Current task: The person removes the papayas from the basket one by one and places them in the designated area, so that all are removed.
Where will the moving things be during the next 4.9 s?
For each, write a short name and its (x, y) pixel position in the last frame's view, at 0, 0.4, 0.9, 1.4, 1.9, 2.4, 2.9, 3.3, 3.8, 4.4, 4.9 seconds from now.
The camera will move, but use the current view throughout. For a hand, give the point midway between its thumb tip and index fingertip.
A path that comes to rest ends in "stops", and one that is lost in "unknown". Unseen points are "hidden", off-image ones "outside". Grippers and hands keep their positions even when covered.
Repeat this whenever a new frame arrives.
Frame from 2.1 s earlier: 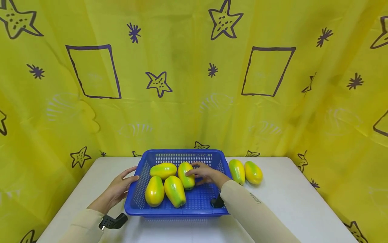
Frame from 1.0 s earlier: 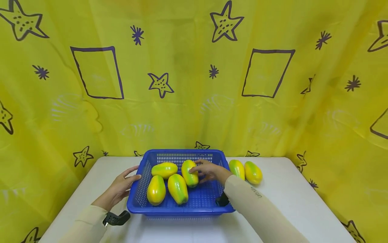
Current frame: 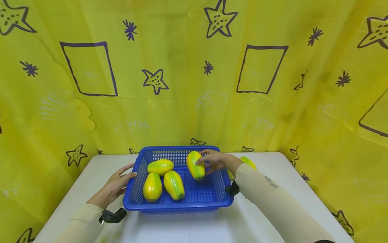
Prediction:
yellow-green papaya: (196, 165) (202, 161) (212, 155) (223, 152) (239, 149) (254, 149) (264, 151) (264, 156) (264, 163) (263, 167) (263, 169)
right hand: (201, 160) (207, 156) (217, 149) (229, 146) (245, 143) (260, 144) (270, 146) (271, 151) (270, 159) (269, 162) (269, 164)

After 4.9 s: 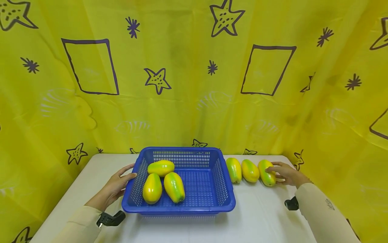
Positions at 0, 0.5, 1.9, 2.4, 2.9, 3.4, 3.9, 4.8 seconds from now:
right hand: (273, 168) (275, 166) (229, 153) (208, 158) (187, 168) (180, 174) (178, 179) (178, 181)

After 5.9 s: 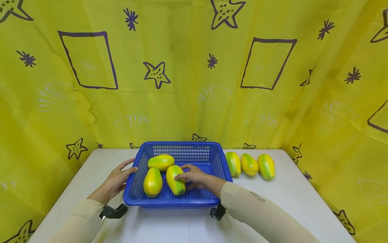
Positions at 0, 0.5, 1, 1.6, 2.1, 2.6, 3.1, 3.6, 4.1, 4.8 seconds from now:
yellow-green papaya: (176, 180) (177, 179) (181, 176) (197, 175) (208, 175) (217, 174) (227, 175) (233, 178) (238, 178) (244, 182)
right hand: (179, 175) (182, 173) (187, 170) (203, 169) (215, 167) (225, 166) (235, 167) (241, 170) (247, 171) (253, 176)

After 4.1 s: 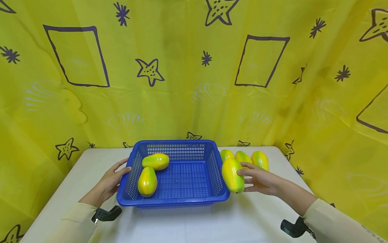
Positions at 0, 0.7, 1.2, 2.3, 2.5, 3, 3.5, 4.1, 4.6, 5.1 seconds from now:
yellow-green papaya: (233, 175) (239, 180) (239, 183) (238, 190) stops
right hand: (241, 169) (247, 173) (248, 177) (246, 184) (246, 184) (244, 185) (244, 185) (248, 179) (234, 155) (196, 154)

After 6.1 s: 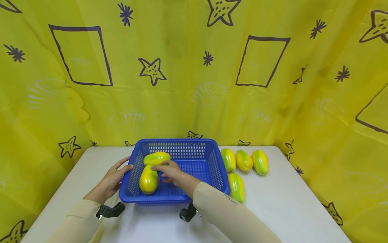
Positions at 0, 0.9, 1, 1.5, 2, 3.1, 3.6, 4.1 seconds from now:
yellow-green papaya: (149, 180) (148, 180) (148, 180) (149, 180) (150, 180) (149, 180) (155, 179) (163, 178)
right hand: (159, 167) (153, 173) (153, 174) (153, 175) (154, 176) (153, 177) (160, 175) (169, 174)

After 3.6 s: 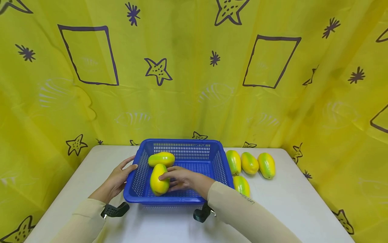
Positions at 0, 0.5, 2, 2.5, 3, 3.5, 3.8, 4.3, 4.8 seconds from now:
yellow-green papaya: (159, 180) (168, 179) (201, 174) (209, 173) (220, 170) (232, 171) (239, 174) (254, 177) (261, 182)
right hand: (165, 176) (173, 175) (208, 170) (217, 168) (228, 165) (240, 167) (249, 170) (264, 174) (270, 179)

